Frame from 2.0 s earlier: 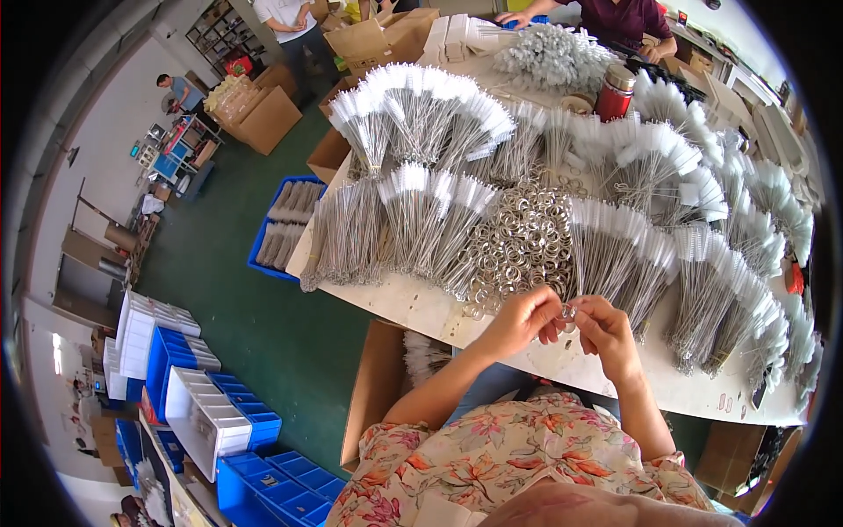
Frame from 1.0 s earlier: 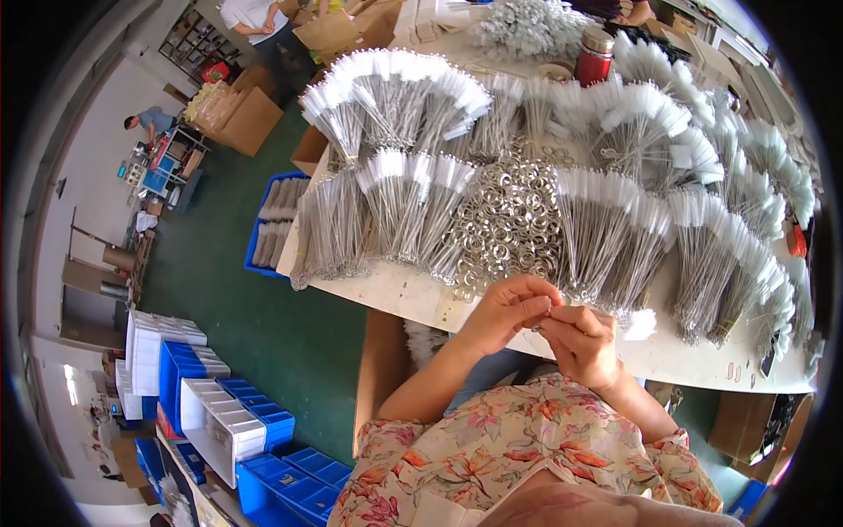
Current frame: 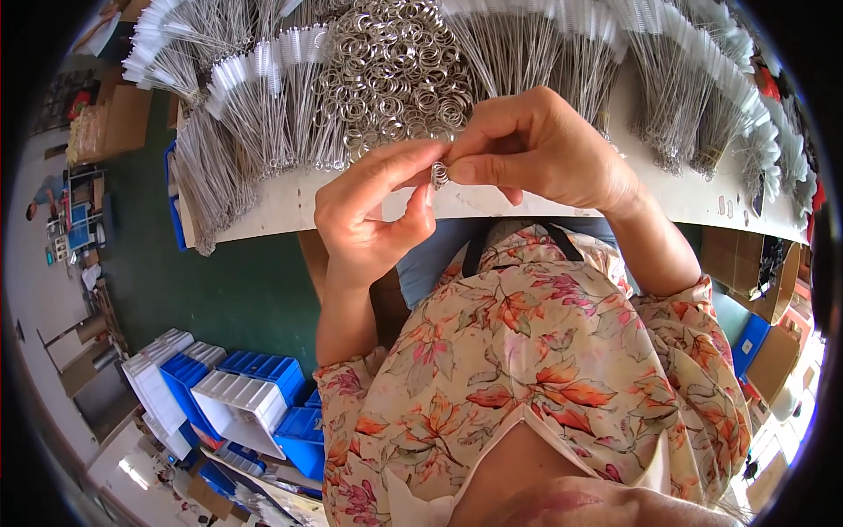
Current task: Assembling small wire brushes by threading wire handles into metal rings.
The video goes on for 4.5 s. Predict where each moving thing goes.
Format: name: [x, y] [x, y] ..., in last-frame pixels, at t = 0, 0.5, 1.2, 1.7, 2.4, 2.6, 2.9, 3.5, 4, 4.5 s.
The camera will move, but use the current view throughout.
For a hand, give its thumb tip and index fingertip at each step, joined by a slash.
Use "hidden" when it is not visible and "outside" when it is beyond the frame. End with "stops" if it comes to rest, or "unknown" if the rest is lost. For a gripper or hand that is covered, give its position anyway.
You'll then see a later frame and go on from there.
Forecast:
bunch of white wire brushes: [454, 177] [450, 177] [556, 181] [545, 179] stops
metal ring: [433, 179] [432, 171] [456, 199] [458, 210] stops
bunch of white wire brushes: hidden hidden hidden hidden outside [714, 62] [699, 74] [667, 37] [783, 177] [752, 131]
thin white wire brush: hidden hidden hidden [265, 84] [166, 149] [190, 151] [177, 160] [145, 159] [155, 169] [176, 152]
left hand: [428, 180]/[429, 142] [422, 184]/[419, 144] [381, 136]/[386, 115] [281, 97]/[270, 109] [189, 162]/[192, 160] [210, 157]/[203, 163] [193, 167]/[191, 178] [165, 170]/[166, 167] [169, 186]/[173, 175] [191, 170]/[199, 159]
right hand: [458, 176]/[453, 173] [454, 173]/[444, 170] [474, 202]/[470, 194] [507, 82]/[504, 75] outside [739, 49]/[725, 43] [704, 82]/[707, 81] [671, 61]/[671, 63] [778, 169]/[771, 174] [753, 133]/[752, 144]

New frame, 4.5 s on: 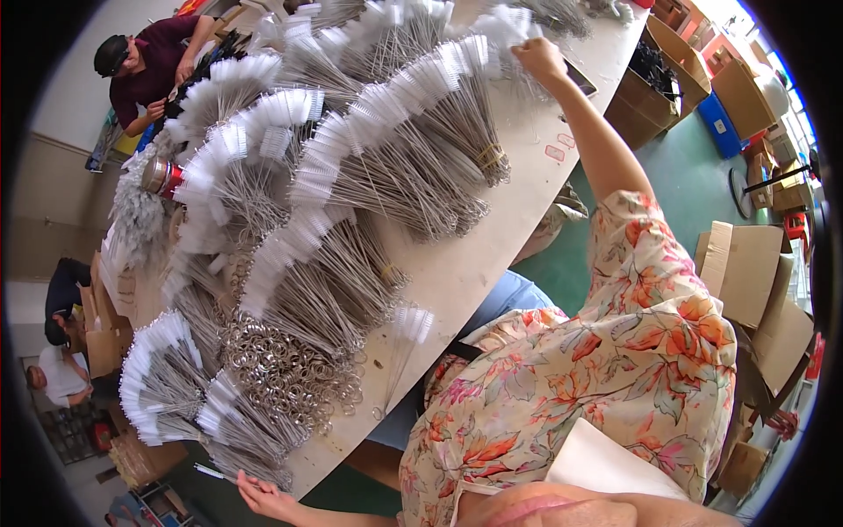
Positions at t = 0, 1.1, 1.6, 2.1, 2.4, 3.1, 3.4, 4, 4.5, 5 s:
bunch of white wire brushes: [406, 345] [406, 345] [406, 345] [407, 340] [407, 337] [409, 332] [404, 344] [354, 414] [347, 424] [340, 433]
metal ring: [377, 412] [377, 412] hidden hidden hidden [377, 398] [350, 420] [341, 425] [319, 429] [319, 433]
bunch of white wire brushes: [514, 46] [538, 24] [293, 243] [375, 376] [346, 381] [489, 264] [377, 411] [369, 410] [322, 424] [325, 425]
thin white wire brush: [220, 474] [250, 428] [274, 307] hidden hidden hidden hidden hidden hidden hidden
left hand: [238, 479]/[237, 470] [260, 446]/[267, 435] [326, 331]/[309, 309] [353, 342]/[340, 342] [359, 395]/[276, 355] [378, 397]/[372, 398] [345, 417]/[337, 410] [343, 425]/[332, 414] [327, 426]/[301, 420] [310, 425]/[304, 417]
right hand: [514, 48]/[526, 53] [526, 30]/[538, 36] [298, 267]/[285, 277] [313, 295]/[303, 313] [345, 373]/[343, 372] [447, 305]/[441, 304] [384, 403]/[379, 401] [369, 408]/[373, 410] [325, 422]/[324, 420] [328, 423]/[327, 420]

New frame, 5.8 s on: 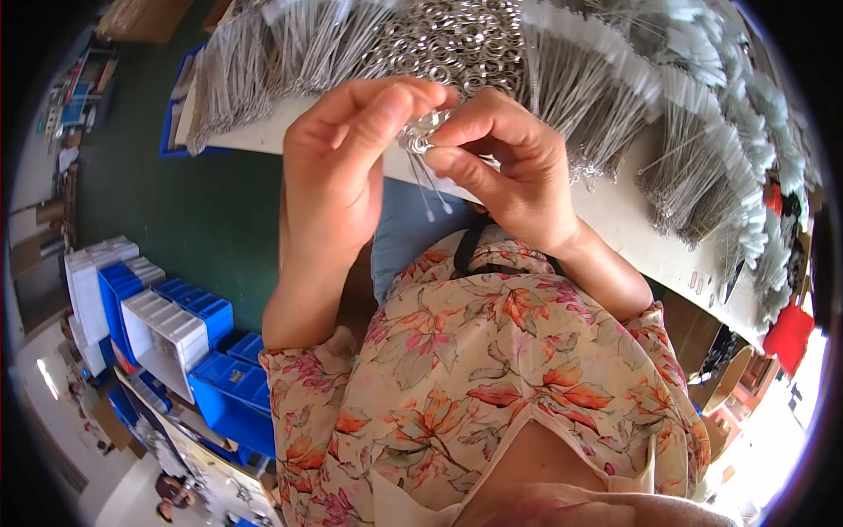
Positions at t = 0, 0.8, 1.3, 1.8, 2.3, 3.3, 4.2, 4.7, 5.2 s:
bunch of white wire brushes: [428, 182] [345, 240] [363, 194] hidden hidden hidden hidden hidden hidden
bunch of white wire brushes: [454, 150] [347, 240] hidden hidden hidden hidden hidden hidden hidden
bunch of white wire brushes: hidden hidden hidden hidden outside [743, 92] [709, 56] [724, 67] [651, 4]
white wire brush: hidden hidden hidden outside outside outside [277, 55] [341, 54] outside
left hand: [395, 98]/[419, 101] [375, 212]/[374, 214] [322, 206]/[322, 204] outside outside outside [283, 96]/[303, 90] [346, 100]/[366, 97] [543, 46]/[554, 24]
right hand: [436, 159]/[438, 144] [452, 206]/[454, 203] [453, 199]/[455, 194] [600, 46]/[591, 38] outside [733, 96]/[734, 98] [708, 75]/[712, 77] [725, 79]/[727, 78] [639, 32]/[600, 6]

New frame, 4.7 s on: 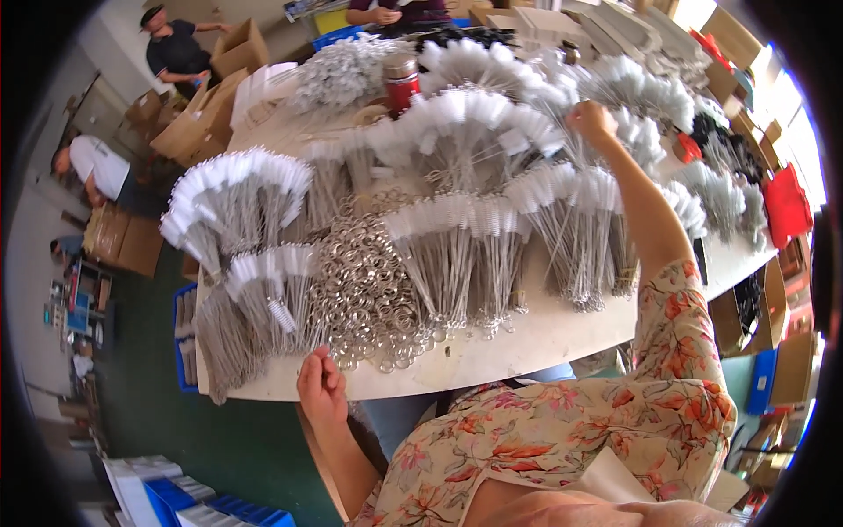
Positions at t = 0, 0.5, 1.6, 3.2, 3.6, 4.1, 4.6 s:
bunch of white wire brushes: [564, 105] [429, 193] [429, 377] [470, 360] [470, 358] [394, 373] [402, 373]
white wire brush: [292, 325] [339, 236] hidden hidden hidden hidden hidden
metal ring: hidden hidden hidden [398, 381] [394, 382] [387, 369] [392, 365]
left hand: [310, 357]/[322, 349] [391, 283]/[390, 261] [422, 395]/[409, 346] [390, 372]/[393, 364] [391, 383]/[388, 365] [386, 377]/[377, 354] [386, 368]/[391, 346]
right hand: [571, 117]/[572, 112] [429, 233]/[407, 222] [430, 378]/[430, 380] [418, 399]/[409, 392] [414, 398]/[408, 392] [399, 372]/[395, 369] [408, 375]/[407, 376]

